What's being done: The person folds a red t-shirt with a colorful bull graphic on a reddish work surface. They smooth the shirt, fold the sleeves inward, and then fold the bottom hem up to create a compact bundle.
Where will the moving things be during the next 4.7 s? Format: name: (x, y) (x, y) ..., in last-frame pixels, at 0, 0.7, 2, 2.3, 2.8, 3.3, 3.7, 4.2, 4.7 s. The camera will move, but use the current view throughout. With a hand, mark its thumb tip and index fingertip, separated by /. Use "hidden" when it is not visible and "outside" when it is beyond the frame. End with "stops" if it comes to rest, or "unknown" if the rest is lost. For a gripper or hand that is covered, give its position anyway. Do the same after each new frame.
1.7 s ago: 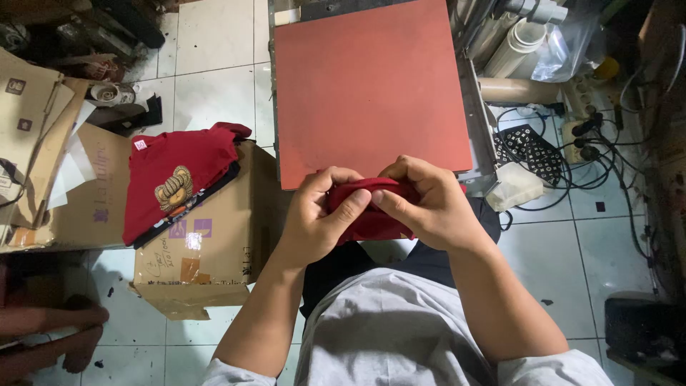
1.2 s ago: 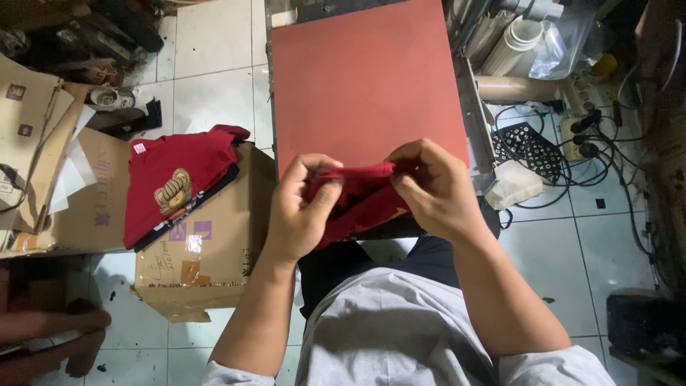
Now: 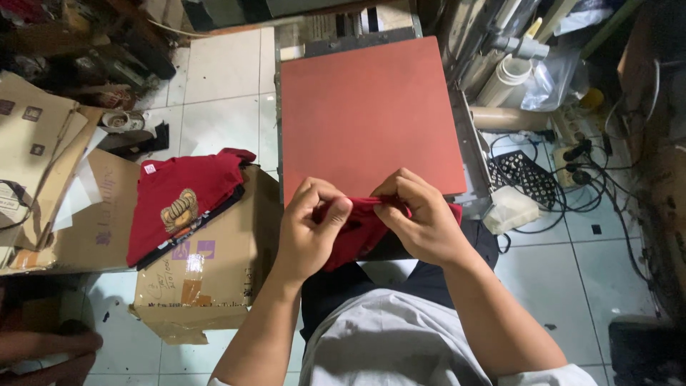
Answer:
red t-shirt with colorful bull graphic: (360, 231) (362, 231) (368, 227) (365, 228) (364, 221) (368, 230) (363, 227) (364, 244) (369, 251)
left hand: (348, 198)/(346, 204) (350, 194)/(351, 204) (341, 206)/(337, 196) (349, 206)/(353, 192) (337, 193)/(347, 202) (358, 208)/(357, 199) (317, 190)/(319, 189) (343, 222)/(341, 212) (348, 233)/(344, 216)
right hand: (377, 205)/(375, 203) (377, 208)/(372, 198) (394, 193)/(395, 179) (373, 201)/(369, 188) (385, 187)/(381, 193) (373, 206)/(374, 202) (388, 211)/(389, 199) (388, 229)/(387, 214) (401, 233)/(388, 209)

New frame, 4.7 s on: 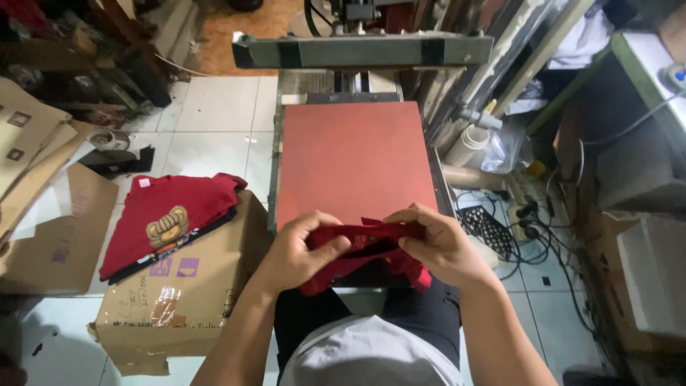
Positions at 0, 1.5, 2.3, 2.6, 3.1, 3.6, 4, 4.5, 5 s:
red t-shirt with colorful bull graphic: (364, 257) (372, 243) (372, 242) (366, 239) (374, 235) (372, 230) (366, 232) stops
left hand: (348, 242)/(344, 227) (364, 216)/(374, 202) (367, 227)/(365, 219) (353, 214)/(363, 207) (368, 219)/(366, 214) (348, 205)/(357, 211) (345, 200)/(354, 210) (361, 214)/(359, 213) (363, 215)/(364, 212)
right hand: (393, 243)/(383, 222) (383, 220)/(383, 209) (388, 226)/(389, 217) (383, 225)/(383, 216) (382, 214)/(380, 218) (391, 215)/(392, 214) (380, 222)/(380, 217) (382, 224)/(382, 218) (372, 229)/(379, 197)

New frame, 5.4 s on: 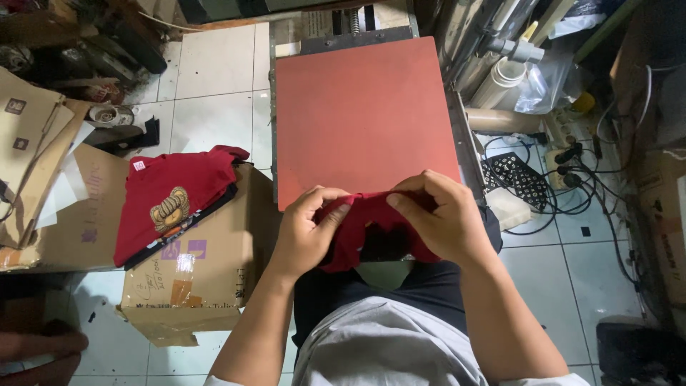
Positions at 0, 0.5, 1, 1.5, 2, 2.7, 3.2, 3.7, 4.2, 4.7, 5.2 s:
red t-shirt with colorful bull graphic: (373, 226) (376, 226) (380, 216) (372, 232) (366, 168) (369, 171) (365, 173) (362, 158) (366, 167) stops
left hand: (350, 203)/(352, 198) (367, 228)/(359, 199) (335, 225)/(324, 204) (265, 223)/(272, 226) (320, 180)/(305, 182) (310, 200)/(298, 199) (262, 163)/(260, 165) (260, 144)/(254, 150) (365, 192)/(360, 174) (357, 185)/(356, 179) (359, 178)/(356, 176)
right hand: (392, 199)/(394, 190) (388, 195)/(389, 181) (434, 164)/(438, 157) (479, 233)/(487, 226) (422, 180)/(430, 176) (455, 182)/(467, 183) (475, 140)/(482, 134) (485, 120)/(497, 113) (369, 191)/(375, 168) (372, 179)/(377, 174) (375, 177)/(378, 170)

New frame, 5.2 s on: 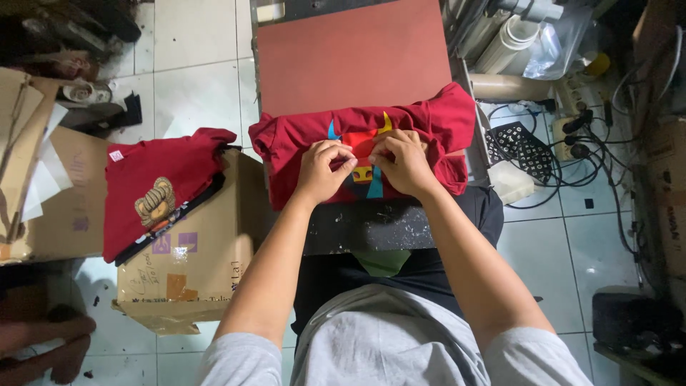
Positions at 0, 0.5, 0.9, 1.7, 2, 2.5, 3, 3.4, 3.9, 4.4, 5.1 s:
left hand: (355, 162)/(352, 160) (355, 154)/(353, 152) (356, 151)/(354, 148) (357, 150)/(354, 148) (361, 150)/(355, 150) (359, 153)/(356, 148) (359, 151)/(355, 147) (350, 148)/(344, 150) (346, 151)/(343, 150) (344, 153)/(342, 151) (355, 160)/(356, 153)
right hand: (372, 160)/(375, 153) (367, 160)/(372, 151) (368, 156)/(371, 149) (366, 158)/(371, 153) (369, 155)/(373, 150) (371, 154)/(373, 148) (375, 150)/(375, 148) (381, 144)/(383, 141) (372, 149)/(375, 138) (374, 152)/(377, 148) (380, 157)/(379, 148)

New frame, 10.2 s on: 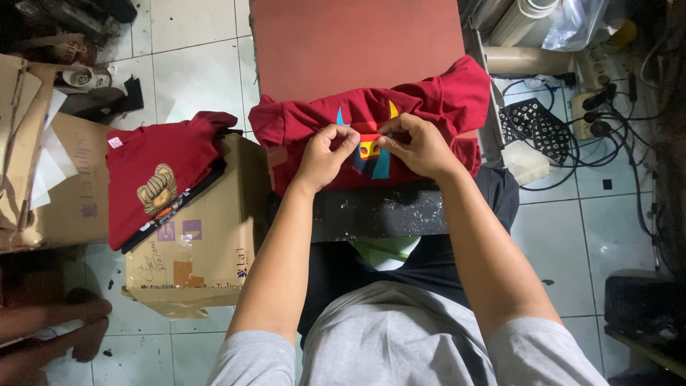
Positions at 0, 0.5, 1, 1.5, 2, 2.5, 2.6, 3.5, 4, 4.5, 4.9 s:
red t-shirt with colorful bull graphic: (368, 136) (368, 136) (369, 134) (370, 155) (370, 169) (370, 175) (370, 175) (376, 198) (378, 200) (378, 202) (379, 206)
left hand: (359, 139)/(359, 136) (361, 138)/(359, 136) (360, 134)/(358, 134) (357, 172)/(350, 169) (370, 200)/(365, 198) (345, 152)/(339, 138) (341, 145)/(334, 123) (343, 207)/(348, 193) (365, 215)/(366, 200) (366, 213)/(367, 202) (358, 210)/(362, 209)
right hand: (377, 142)/(379, 133) (379, 141)/(380, 133) (375, 142)/(378, 126) (377, 176)/(381, 166) (389, 155)/(390, 125) (389, 143)/(394, 137) (390, 151)/(396, 143) (372, 192)/(366, 167) (382, 206)/(382, 186) (390, 210)/(386, 194) (390, 215)/(394, 198)

